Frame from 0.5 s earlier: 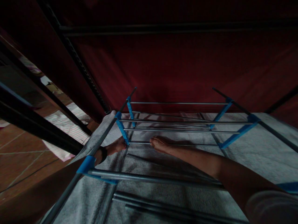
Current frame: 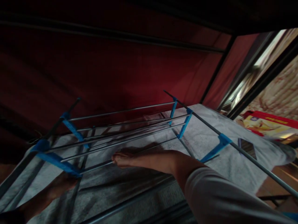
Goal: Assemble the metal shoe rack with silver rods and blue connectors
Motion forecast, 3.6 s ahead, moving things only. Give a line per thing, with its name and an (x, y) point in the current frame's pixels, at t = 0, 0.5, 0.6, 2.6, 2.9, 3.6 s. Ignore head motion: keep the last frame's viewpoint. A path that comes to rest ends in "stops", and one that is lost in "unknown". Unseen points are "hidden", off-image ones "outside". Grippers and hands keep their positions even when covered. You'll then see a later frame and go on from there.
silver metal rod: (133, 138) (133, 138) (133, 138) (129, 152) (126, 153) (134, 150)

